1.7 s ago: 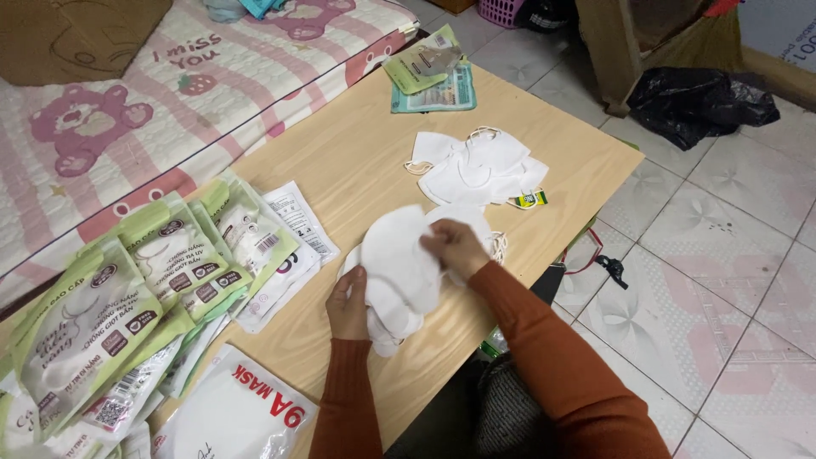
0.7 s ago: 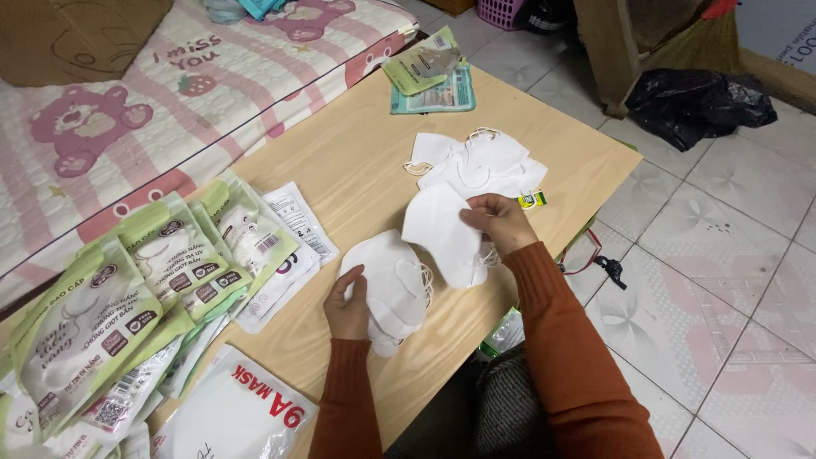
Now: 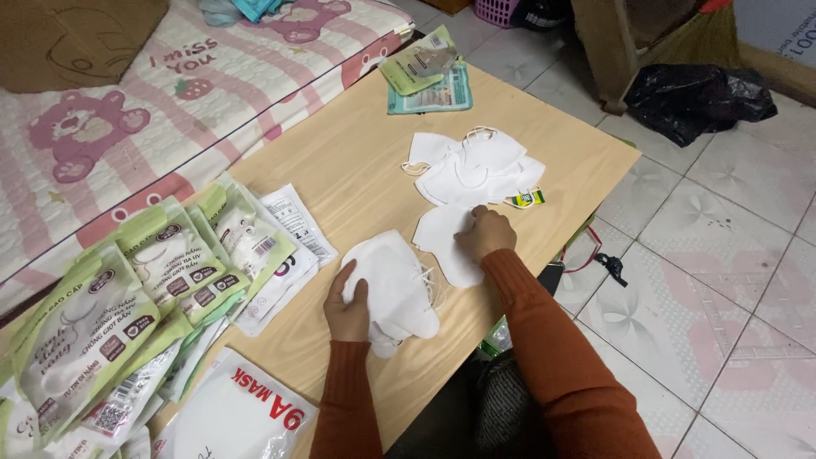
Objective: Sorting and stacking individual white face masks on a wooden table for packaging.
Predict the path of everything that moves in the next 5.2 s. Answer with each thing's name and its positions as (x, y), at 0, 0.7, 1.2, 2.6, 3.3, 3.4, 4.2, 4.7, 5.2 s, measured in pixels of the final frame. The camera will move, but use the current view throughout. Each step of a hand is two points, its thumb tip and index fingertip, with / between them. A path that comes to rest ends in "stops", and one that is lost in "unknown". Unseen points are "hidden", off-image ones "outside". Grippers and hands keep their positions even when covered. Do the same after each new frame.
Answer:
white face mask: (446, 241) (398, 275) (393, 285) (399, 311) hidden hidden hidden hidden hidden
white face mask: hidden (453, 221) (446, 241) (415, 255) (396, 285) (396, 284) hidden hidden hidden
white face mask: hidden hidden hidden hidden (445, 242) (445, 240) (412, 251) (404, 265) (395, 268)
left hand: (360, 282)/(351, 262) (359, 272)/(362, 269) (363, 282)/(348, 259) (355, 274)/(364, 272) stops
right hand: (460, 238)/(474, 218) (412, 264)/(415, 250) (459, 240)/(471, 222) (416, 239)/(418, 232) (456, 236)/(476, 221) (457, 241)/(477, 218) (426, 231)/(427, 221) (425, 239)/(424, 236) (423, 242)/(420, 238)

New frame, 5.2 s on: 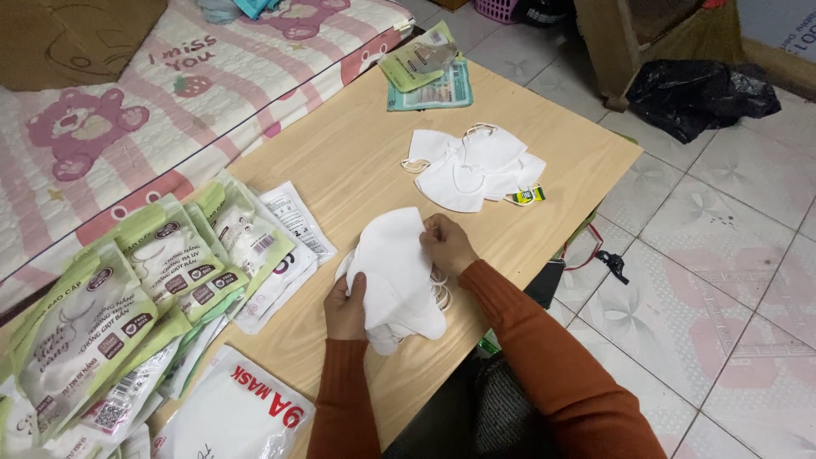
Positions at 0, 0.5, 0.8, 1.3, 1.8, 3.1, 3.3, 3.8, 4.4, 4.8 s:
white face mask: (395, 265) (399, 250) (386, 265) (331, 290) (321, 306) (377, 288) (379, 292) (378, 292) hidden hidden
stack of white face masks: (389, 324) (389, 324) (389, 324) (395, 297) (413, 241) (420, 235) stops
white face mask: hidden hidden hidden hidden hidden (433, 229) (434, 231) (431, 228) (378, 296) (379, 289)
left hand: (360, 271)/(365, 270) (350, 272)/(356, 261) (361, 270)/(360, 261) (323, 276)/(310, 260) (325, 260)/(305, 246) (356, 279)/(342, 262) (358, 283)/(350, 263) (357, 283)/(354, 267) (337, 268)/(356, 267) (356, 284)/(335, 258)
right hand: (423, 240)/(420, 235) (429, 226)/(427, 219) (392, 242)/(407, 216) (382, 257)/(385, 227) (401, 292)/(383, 260) (416, 235)/(418, 214) (433, 252)/(440, 213) (417, 258)/(424, 225) (373, 280)/(368, 272) (435, 244)/(429, 229)

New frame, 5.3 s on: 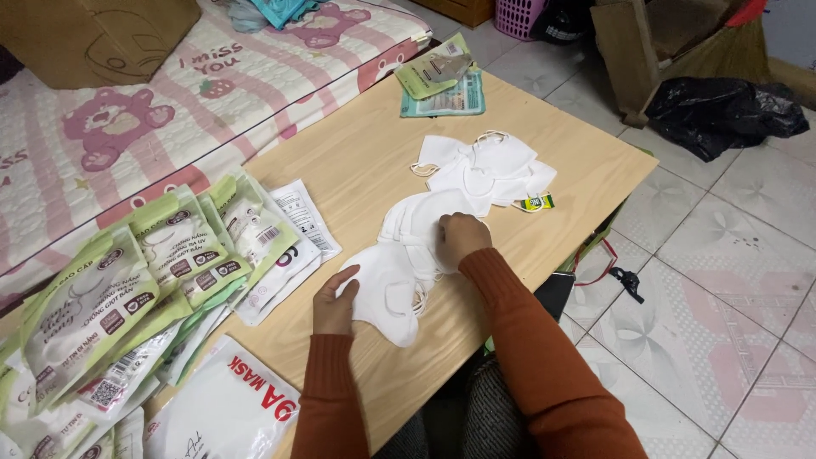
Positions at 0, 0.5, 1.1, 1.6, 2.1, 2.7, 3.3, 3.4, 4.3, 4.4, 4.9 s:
white face mask: (436, 226) (432, 226) (383, 270) (381, 274) (381, 275) hidden hidden hidden hidden hidden hidden
white face mask: hidden hidden (436, 217) (432, 223) (431, 239) (376, 273) (380, 277) (377, 280) hidden hidden hidden
white face mask: hidden hidden hidden hidden hidden (433, 217) (429, 224) (418, 233) (378, 283) (381, 282) hidden
white face mask: hidden hidden hidden hidden hidden hidden hidden hidden (425, 225) (423, 228) (372, 260)
left hand: (354, 282)/(352, 265) (357, 282)/(357, 267) (357, 280)/(358, 273) (355, 286)/(353, 267) (354, 287)/(356, 272) (357, 277)/(357, 274) (355, 288)/(356, 272) (356, 292)/(357, 277) (361, 288)/(331, 265) (362, 288)/(343, 264) (372, 269)/(380, 273)
right hand: (447, 241)/(442, 233) (442, 233)/(442, 226) (406, 252)/(401, 242) (440, 245)/(435, 240) (437, 230)/(438, 232) (399, 261)/(397, 255) (440, 247)/(436, 241) (430, 243)/(427, 237) (438, 248)/(436, 238) (441, 243)/(438, 235) (390, 282)/(383, 274)

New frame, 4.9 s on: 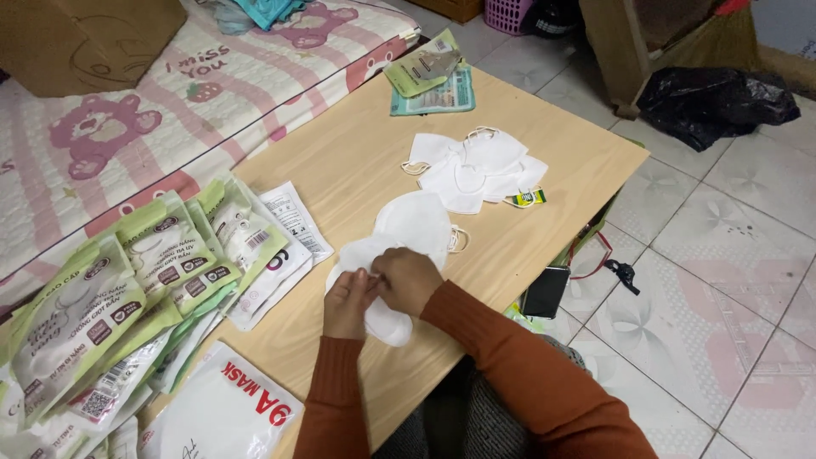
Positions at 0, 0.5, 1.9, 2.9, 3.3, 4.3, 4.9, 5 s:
white face mask: (363, 261) (376, 267) (275, 302) (357, 286) hidden hidden hidden hidden
white face mask: hidden hidden (368, 290) (415, 225) (358, 273) hidden hidden hidden
white face mask: hidden hidden hidden hidden (423, 221) (367, 264) (363, 283) (362, 285)
left hand: (364, 270)/(371, 274) (351, 274)/(354, 280) (276, 295)/(281, 259) (333, 280)/(333, 269) (340, 272)/(338, 265) (330, 268)/(329, 263) (337, 281)/(331, 264) (337, 281)/(333, 265)
right hand: (382, 282)/(375, 275) (396, 251)/(398, 235) (363, 297)/(380, 245) (430, 204)/(434, 197) (378, 258)/(383, 248) (382, 250)/(388, 245) (447, 223)/(456, 201) (444, 214)/(447, 201)

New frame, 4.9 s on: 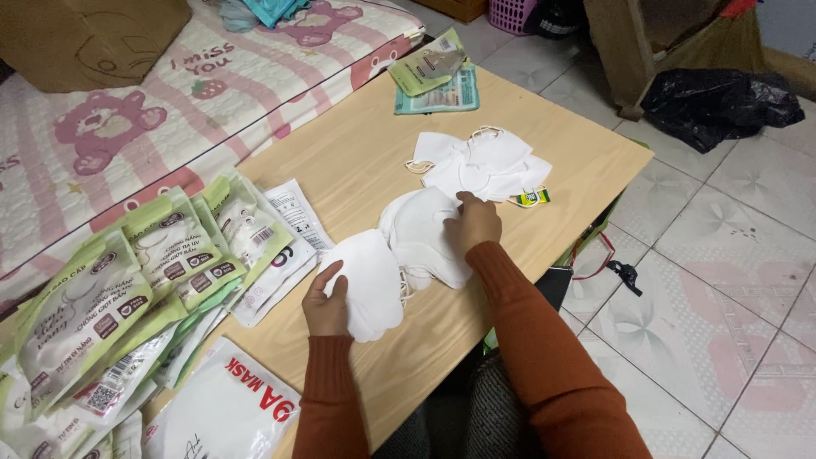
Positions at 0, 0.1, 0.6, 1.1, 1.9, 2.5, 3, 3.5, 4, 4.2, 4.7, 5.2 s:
white face mask: (430, 232) (426, 225) (369, 267) (374, 281) hidden hidden hidden hidden hidden hidden hidden hidden
white face mask: hidden hidden (425, 216) (428, 233) (371, 273) (369, 290) hidden hidden hidden hidden hidden hidden
white face mask: hidden hidden hidden hidden (417, 216) (425, 234) (390, 252) (378, 270) (384, 249) (372, 267) (368, 288) (370, 289)
white face mask: hidden hidden hidden hidden hidden hidden hidden (427, 212) (427, 212) (427, 212) (427, 234) (406, 225)
left hand: (340, 278)/(334, 261) (340, 278)/(335, 262) (350, 272)/(343, 263) (350, 283)/(345, 267) (344, 276)/(344, 272) (343, 285)/(327, 259) (336, 268)/(347, 271) (338, 276)/(345, 277) (339, 270)/(347, 272) (327, 268)/(340, 266) (347, 274)/(326, 260) (336, 277)/(335, 262)
right hand: (450, 221)/(460, 199) (447, 212)/(450, 199) (387, 258)/(391, 252) (447, 225)/(456, 201) (409, 233)/(409, 224) (436, 222)/(442, 214) (403, 237)/(408, 224) (394, 244)/(399, 238) (401, 227)/(409, 225) (382, 246)/(390, 240) (440, 231)/(450, 208) (426, 208)/(432, 205)

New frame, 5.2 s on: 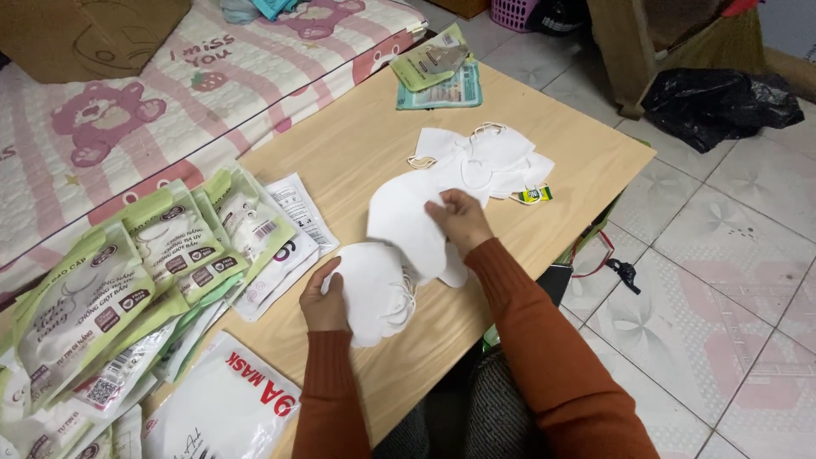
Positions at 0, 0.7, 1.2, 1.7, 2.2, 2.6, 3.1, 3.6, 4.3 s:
white face mask: (408, 223) (371, 284) hidden hidden hidden hidden hidden hidden hidden
white face mask: hidden (429, 240) (398, 239) (375, 279) (374, 279) hidden hidden hidden hidden
white face mask: hidden hidden hidden (423, 224) (415, 203) (369, 271) (371, 283) hidden hidden
white face mask: hidden hidden hidden hidden hidden (415, 210) (416, 220) (378, 250) (371, 281)
left hand: (336, 275)/(335, 259) (342, 274)/(332, 258) (328, 257)/(340, 260) (345, 275)/(335, 256) (341, 270)/(340, 263) (345, 266)/(347, 266) (345, 277)/(327, 256) (342, 256)/(348, 259) (342, 274)/(346, 270)
right hand: (427, 206)/(434, 203) (436, 234)/(449, 215) (410, 219)/(412, 219) (442, 223)/(461, 200) (445, 194)/(450, 192) (394, 247)/(393, 238) (440, 217)/(444, 212) (399, 243)/(406, 234) (431, 211)/(440, 205)

